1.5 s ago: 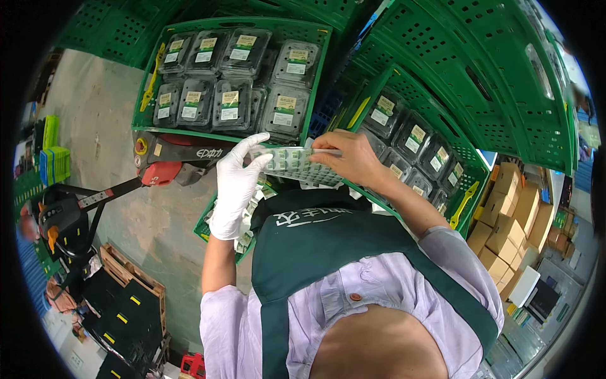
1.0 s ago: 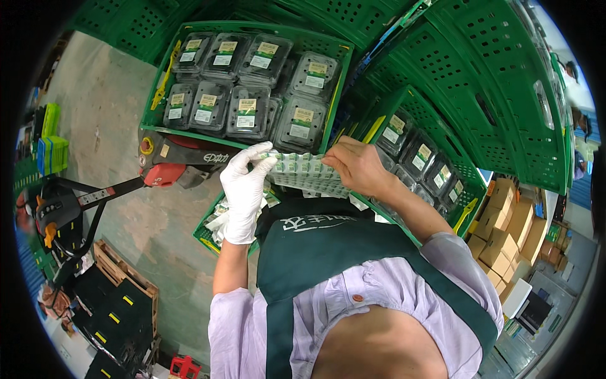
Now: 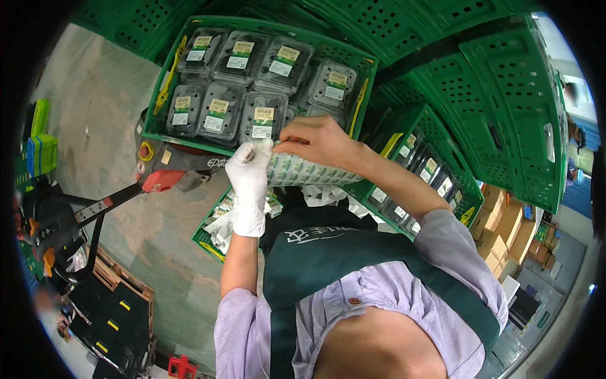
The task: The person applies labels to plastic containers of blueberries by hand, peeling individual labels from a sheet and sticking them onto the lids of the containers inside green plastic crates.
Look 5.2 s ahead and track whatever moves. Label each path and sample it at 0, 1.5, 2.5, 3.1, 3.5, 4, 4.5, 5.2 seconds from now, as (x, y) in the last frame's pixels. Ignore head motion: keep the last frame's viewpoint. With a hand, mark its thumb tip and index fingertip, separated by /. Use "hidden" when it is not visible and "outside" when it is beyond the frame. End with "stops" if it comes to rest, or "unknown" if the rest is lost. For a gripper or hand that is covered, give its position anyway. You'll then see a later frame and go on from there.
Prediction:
sheet of round stickers: (308, 171) (274, 177) (267, 174) (265, 171) (251, 166) (238, 157) (227, 156) (215, 165)
clear blueberry container: (285, 64) (285, 64) (306, 73) (291, 72) stops
left hand: (269, 143)/(269, 145) (231, 164)/(234, 169) (225, 165)/(230, 172) (227, 167)/(230, 170) (223, 167)/(223, 159) (210, 157)/(208, 148) (203, 148)/(204, 149) (195, 160)/(193, 161)
right hand: (279, 153)/(287, 141) (315, 70)/(316, 69) (315, 76)/(324, 77) (252, 56)/(258, 48) (251, 56)/(257, 44) (217, 46)/(212, 43) (203, 147)/(205, 140) (189, 155)/(192, 149)

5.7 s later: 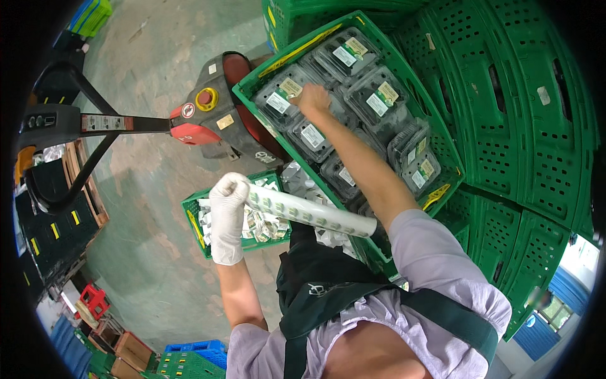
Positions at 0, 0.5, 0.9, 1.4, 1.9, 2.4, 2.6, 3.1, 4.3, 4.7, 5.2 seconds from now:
sheet of round stickers: (308, 211) (300, 185) (306, 202) (303, 200) (293, 203) (272, 208) (266, 208) (286, 304) (298, 336) (301, 343) (282, 272)
left hand: (246, 182)/(245, 182) (267, 173)/(261, 163) (274, 202)/(268, 193) (280, 202)/(276, 191) (269, 193)/(266, 185) (248, 193)/(246, 190) (244, 202)/(241, 197) (228, 311)/(202, 302) unknown
right hand: (291, 100)/(304, 96) (346, 173)/(350, 159) (361, 191)/(365, 199) (360, 211)/(359, 197) (354, 202)/(351, 199) (328, 201)/(319, 199) (332, 153)/(331, 151) (332, 136)/(341, 140) (390, 205)/(394, 201) (392, 198)/(393, 194) (375, 173)/(390, 165)

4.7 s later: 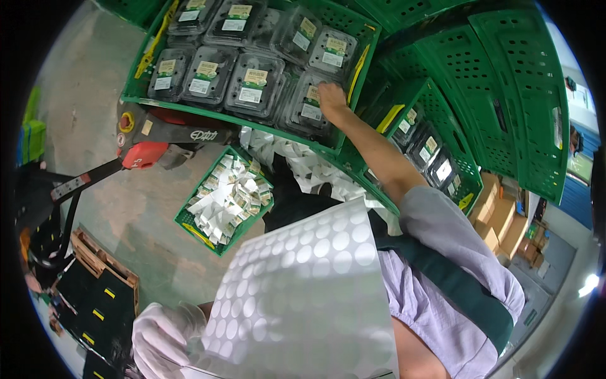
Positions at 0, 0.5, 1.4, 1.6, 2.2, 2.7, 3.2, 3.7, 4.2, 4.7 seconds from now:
sheet of round stickers: (298, 294) (245, 223) stops
clear blueberry container: (192, 13) (192, 13) (192, 13) (192, 13) (192, 13) (192, 13) (192, 13) (192, 13) (189, 17) (188, 39)
clear blueberry container: (235, 21) (235, 21) (235, 21) (235, 21) (235, 21) (235, 21) (235, 21) (241, 16) (233, 34) (223, 58)
clear blueberry container: (298, 34) (298, 34) (298, 34) (298, 34) (298, 34) (298, 34) (298, 34) (298, 34) (292, 48) (287, 63)
clear blueberry container: (332, 52) (332, 52) (332, 52) (332, 52) (332, 52) (332, 52) (332, 52) (337, 52) (326, 81) (312, 100)
clear blueberry container: (168, 74) (168, 74) (171, 68) (171, 71) (178, 41) (440, 138) (379, 164) (401, 165) stops
clear blueberry container: (207, 75) (207, 75) (200, 87) (198, 90) (207, 61) (448, 184) (419, 191) stops
clear blueberry container: (255, 83) (255, 83) (250, 92) (252, 93) (340, 33) (468, 195) (430, 202) (432, 206) stops
clear blueberry container: (312, 104) (312, 108) (311, 103) (310, 109) (379, 94) (472, 224) (441, 225) stops
left hand: outside/(165, 378) (191, 93)/(183, 84) (203, 63)/(200, 53) (198, 64)/(194, 53) (181, 46)/(161, 47) (448, 190)/(448, 171) (419, 170)/(415, 155) (250, 21)/(237, 5) (235, 11)/(228, 3) (212, 40)/(198, 34)
right hand: (325, 96)/(324, 92) (288, 82)/(304, 68) (262, 84)/(280, 82) (261, 80)/(276, 73) (337, 61)/(355, 63) (464, 200)/(472, 203) (439, 192)/(442, 188) (335, 41)/(346, 30) (298, 35)/(318, 37) (285, 51)/(304, 48)

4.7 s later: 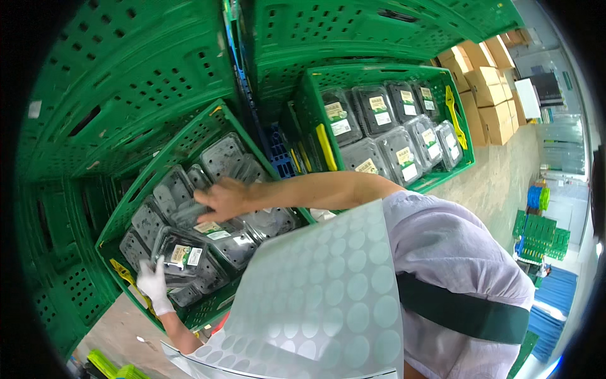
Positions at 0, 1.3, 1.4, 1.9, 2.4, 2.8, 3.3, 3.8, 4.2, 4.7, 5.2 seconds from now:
strip of rectangular labels: hidden hidden hidden hidden hidden hidden hidden hidden hidden (335, 185) (414, 193)
clear blueberry container: (151, 275) (338, 107) (352, 107) (348, 105) (348, 105) (348, 105) (348, 105) hidden hidden hidden hidden
clear blueberry container: (182, 254) (393, 100) (393, 100) (393, 100) (393, 100) (393, 100) (393, 100) hidden hidden hidden hidden
clear blueberry container: (213, 226) (409, 99) (420, 101) (422, 100) (422, 100) (422, 100) (422, 100) hidden hidden hidden hidden
clear blueberry container: (260, 218) (432, 102) (438, 98) (440, 99) stops
clear blueberry container: (148, 222) (148, 222) (148, 222) (148, 222) (130, 267) (148, 254) (346, 186) (362, 106) stops
clear blueberry container: (173, 191) (173, 191) (173, 191) (173, 191) (144, 242) (169, 230) (416, 156) (405, 109) stops
clear blueberry container: hidden (203, 197) (203, 197) (176, 209) (182, 206) (211, 221) (406, 124) (418, 100) (432, 104) stops
left hand: (162, 260)/(151, 267) (372, 102)/(364, 89) (351, 120)/(342, 108) (154, 271)/(161, 268) (150, 259)/(165, 263) (162, 265)/(164, 270) (298, 233)/(294, 217) (372, 140)/(366, 141) (359, 276)/(357, 275) (363, 264)/(361, 263) (359, 270)/(358, 268)
right hand: (201, 224)/(205, 199) (410, 83)/(409, 77) (405, 82)/(402, 76) (192, 200)/(209, 184) (192, 217)/(199, 188) (219, 232)/(223, 210) (420, 133)/(416, 124) (435, 109)/(438, 98) (384, 229)/(382, 225) (333, 190)/(334, 183) (384, 260)/(377, 258)

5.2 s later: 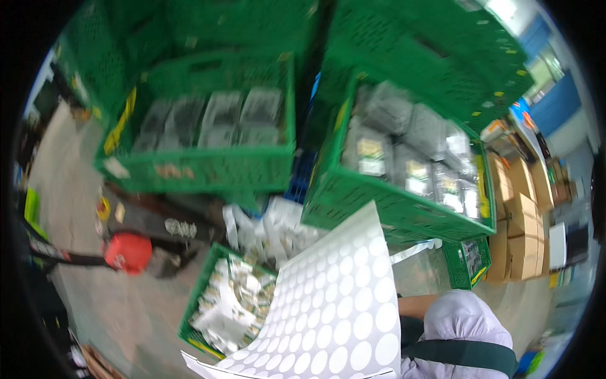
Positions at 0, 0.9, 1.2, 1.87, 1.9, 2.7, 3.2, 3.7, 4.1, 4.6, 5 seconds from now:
strip of rectangular labels: (413, 251) (435, 257) (429, 207) (382, 215) (378, 211) (389, 160) (441, 147) (429, 183) (442, 195) (446, 180) (456, 178)
green and cream product label: hidden hidden (437, 167) (382, 123) (383, 120) (391, 114) stops
green and cream product label: hidden hidden hidden hidden hidden hidden (433, 147) (465, 125) (410, 144) (424, 136) (424, 136)
green and cream product label: hidden hidden hidden hidden hidden hidden hidden (481, 140) (495, 146) (490, 127) (454, 149)
left hand: (304, 319)/(304, 316) (427, 243)/(425, 242) (434, 217)/(420, 204) (384, 211)/(377, 210) (380, 207)/(374, 206) (391, 153)/(386, 155) (428, 138)/(422, 136) (424, 181)/(420, 179) (438, 186)/(432, 178) (447, 168)/(438, 168) (455, 178)/(452, 174)
right hand: (340, 322)/(334, 317) (452, 257)/(449, 251) (453, 164)/(448, 167) (383, 126)/(392, 108) (383, 124)/(393, 104) (491, 34)/(495, 40) (460, 143)/(445, 134) (471, 122)/(472, 125) (416, 143)/(420, 133) (463, 163)/(461, 168) (446, 157)/(449, 146)

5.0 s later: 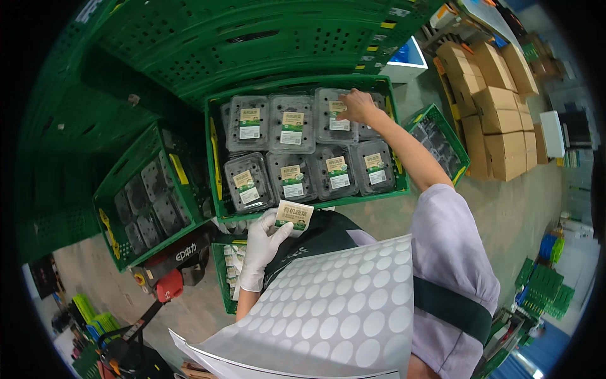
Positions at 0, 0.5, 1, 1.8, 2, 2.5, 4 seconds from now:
strip of rectangular labels: (293, 218) (231, 249) (155, 271) (145, 239) (150, 244) (143, 241) (132, 256)
green and cream product label: (339, 116) (295, 140) hidden hidden hidden hidden hidden
green and cream product label: (293, 217) (223, 235) (166, 166) stops
green and cream product label: hidden hidden (153, 270) (140, 224) (150, 189) stops
green and cream product label: hidden hidden hidden hidden (139, 236) (134, 230) (118, 214)
left hand: (288, 224)/(289, 214) (224, 237)/(221, 243) (156, 271)/(155, 265) (140, 228)/(141, 232) (147, 240)/(149, 239) (136, 229)/(135, 225) (131, 260)/(132, 258)
right hand: (339, 119)/(343, 100) (232, 235)/(232, 224) (168, 167)/(168, 154) (139, 219)/(144, 215) (148, 189)/(150, 181) (134, 220)/(138, 212) (126, 211)/(123, 201)

